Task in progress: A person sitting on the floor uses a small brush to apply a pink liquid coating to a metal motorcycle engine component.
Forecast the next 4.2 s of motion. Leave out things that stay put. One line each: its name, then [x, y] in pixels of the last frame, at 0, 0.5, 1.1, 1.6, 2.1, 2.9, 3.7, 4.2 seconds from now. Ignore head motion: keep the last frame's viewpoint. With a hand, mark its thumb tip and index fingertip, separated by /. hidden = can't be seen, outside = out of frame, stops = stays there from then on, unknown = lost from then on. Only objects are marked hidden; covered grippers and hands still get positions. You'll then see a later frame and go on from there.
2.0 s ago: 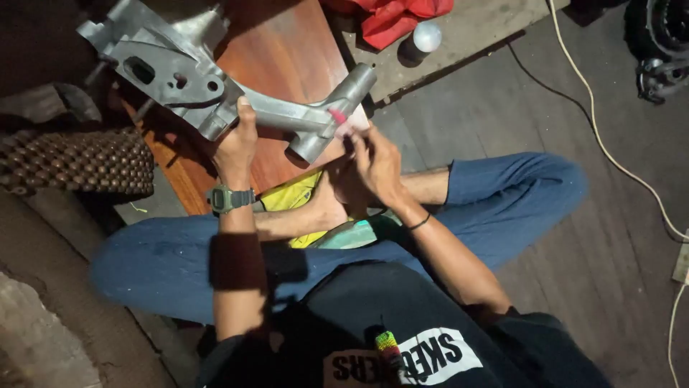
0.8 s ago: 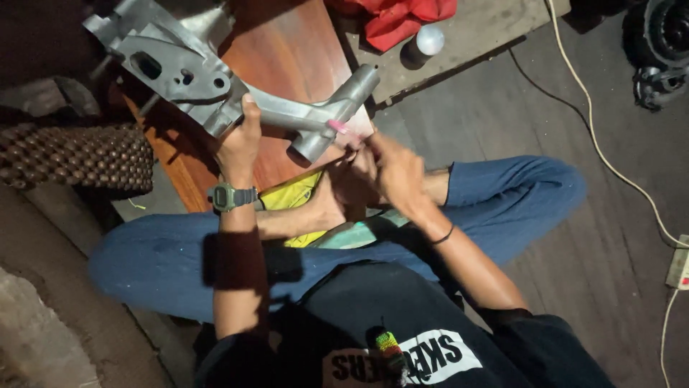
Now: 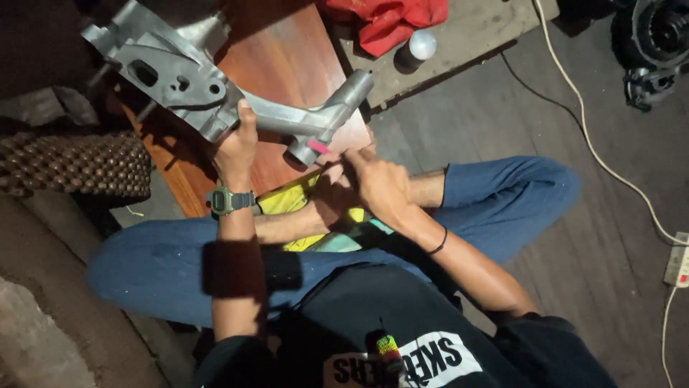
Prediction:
pink toothbrush: [344, 158] [368, 126] [373, 94] [373, 80] [352, 103] [354, 107] [380, 101] [367, 92]
right hand: [357, 170]/[346, 163] [372, 138]/[373, 132] [382, 95]/[373, 100] [381, 83]/[390, 91] [355, 112]/[364, 118] [354, 126]/[356, 118] [389, 118]/[385, 112] [373, 103]/[367, 101]

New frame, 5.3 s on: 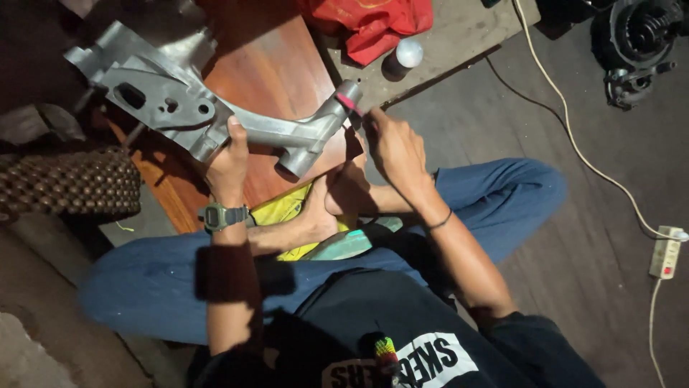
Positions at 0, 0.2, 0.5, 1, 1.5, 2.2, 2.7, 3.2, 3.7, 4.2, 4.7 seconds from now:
pink toothbrush: [366, 120] [369, 128] [364, 107] [372, 113] [337, 165] [342, 149] [346, 149] [359, 133] [350, 127] [364, 99] [344, 127]
right hand: [371, 126]/[367, 130] [373, 137]/[371, 134] [371, 116]/[364, 118] [374, 123]/[376, 122] [341, 177]/[342, 177] [355, 171]/[354, 162] [359, 165]/[353, 161] [363, 147]/[363, 140] [355, 137]/[350, 133] [377, 106]/[366, 101] [351, 142]/[339, 129]

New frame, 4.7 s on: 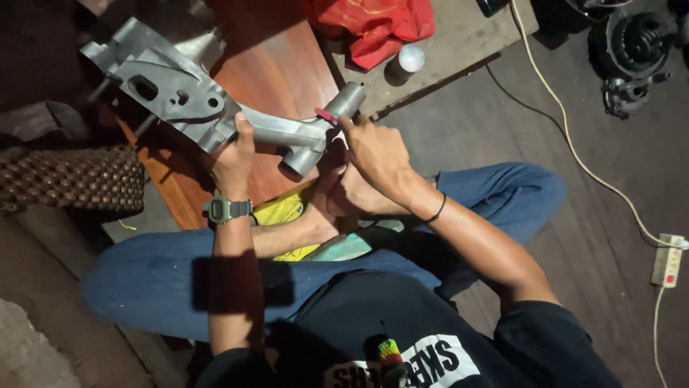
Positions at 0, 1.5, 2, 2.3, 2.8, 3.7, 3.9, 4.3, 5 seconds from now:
pink toothbrush: [347, 126] [359, 126] [360, 126] [360, 133] [349, 151] [343, 162] [351, 150] [345, 150] [358, 113]
right hand: [353, 141]/[342, 129] [369, 144]/[358, 132] [367, 144]/[360, 134] [366, 151]/[359, 138] [358, 172]/[354, 164] [356, 181]/[348, 174] [359, 173]/[352, 168] [357, 159]/[354, 155] [369, 119]/[372, 133]

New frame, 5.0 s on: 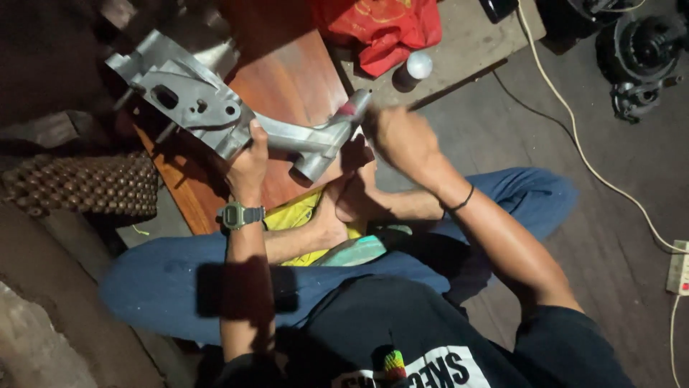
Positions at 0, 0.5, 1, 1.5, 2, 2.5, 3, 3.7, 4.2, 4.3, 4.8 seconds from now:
pink toothbrush: [368, 119] [373, 95] [375, 96] [377, 101] [372, 121] [357, 149] [362, 148] [358, 159] [376, 136] [368, 146] [373, 127]
left hand: [257, 123]/[225, 113] [254, 119]/[235, 110] [262, 117]/[224, 107] [267, 110]/[229, 109] [272, 119]/[228, 109] [237, 149]/[184, 136] [208, 151]/[172, 121] [204, 146]/[186, 133] [204, 117]/[186, 133] [204, 114]/[184, 123] [206, 102]/[196, 101]
right hand: [379, 124]/[381, 138] [385, 99]/[383, 100] [377, 96]/[384, 105] [385, 99]/[392, 111] [378, 124]/[379, 133] [359, 158]/[358, 153] [367, 163]/[366, 161] [361, 165]/[363, 165] [372, 134]/[375, 139] [361, 146]/[367, 146] [365, 129]/[372, 127]

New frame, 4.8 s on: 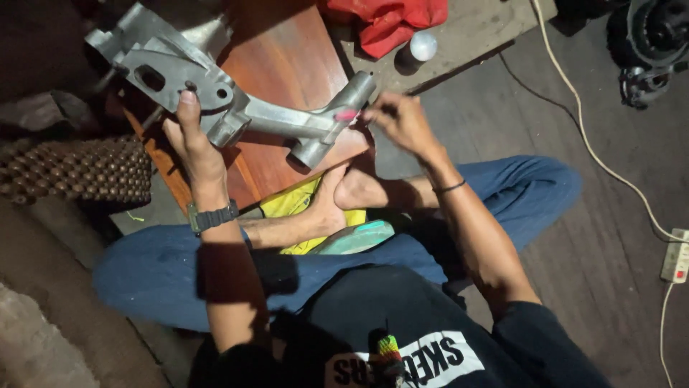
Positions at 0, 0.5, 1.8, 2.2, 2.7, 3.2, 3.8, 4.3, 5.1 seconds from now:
pink toothbrush: [372, 112] [375, 111] [375, 112] [361, 127] [375, 111] [361, 127] [365, 120] [372, 113] [362, 126]
left hand: [194, 85]/[183, 84] [196, 90]/[180, 92] [194, 90]/[192, 86] [193, 97]/[182, 84] [192, 99]/[187, 84] [192, 95]/[191, 82] [195, 91]/[186, 82] [195, 94]/[202, 94] [194, 99]/[188, 88]
right hand: [364, 114]/[371, 113] [364, 115]/[373, 112] [363, 116]/[373, 114] [349, 132]/[360, 129] [366, 116]/[375, 114] [349, 132]/[358, 130] [354, 124]/[364, 123] [361, 117]/[369, 116] [348, 130]/[360, 128]

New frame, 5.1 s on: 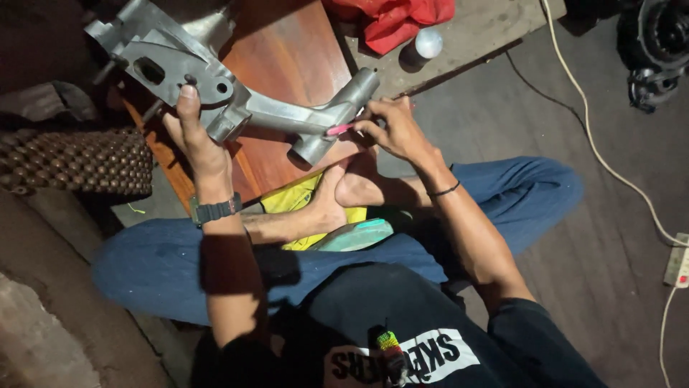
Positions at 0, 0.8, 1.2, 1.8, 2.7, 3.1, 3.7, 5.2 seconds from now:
pink toothbrush: [365, 123] [382, 107] [375, 115] [375, 113] [381, 111] [378, 110] [377, 111] [373, 114]
left hand: [195, 92]/[190, 81] [196, 92]/[187, 86] [196, 87]/[184, 83] [196, 89]/[187, 85] [190, 80]/[165, 98] [192, 93]/[174, 89] [190, 82]/[178, 92] [192, 91]/[193, 85]
right hand: [351, 127]/[363, 125] [369, 110]/[379, 110] [362, 120]/[373, 118] [365, 117]/[374, 118] [369, 113]/[378, 112] [368, 114]/[376, 113] [366, 117]/[379, 114] [361, 117]/[370, 117]

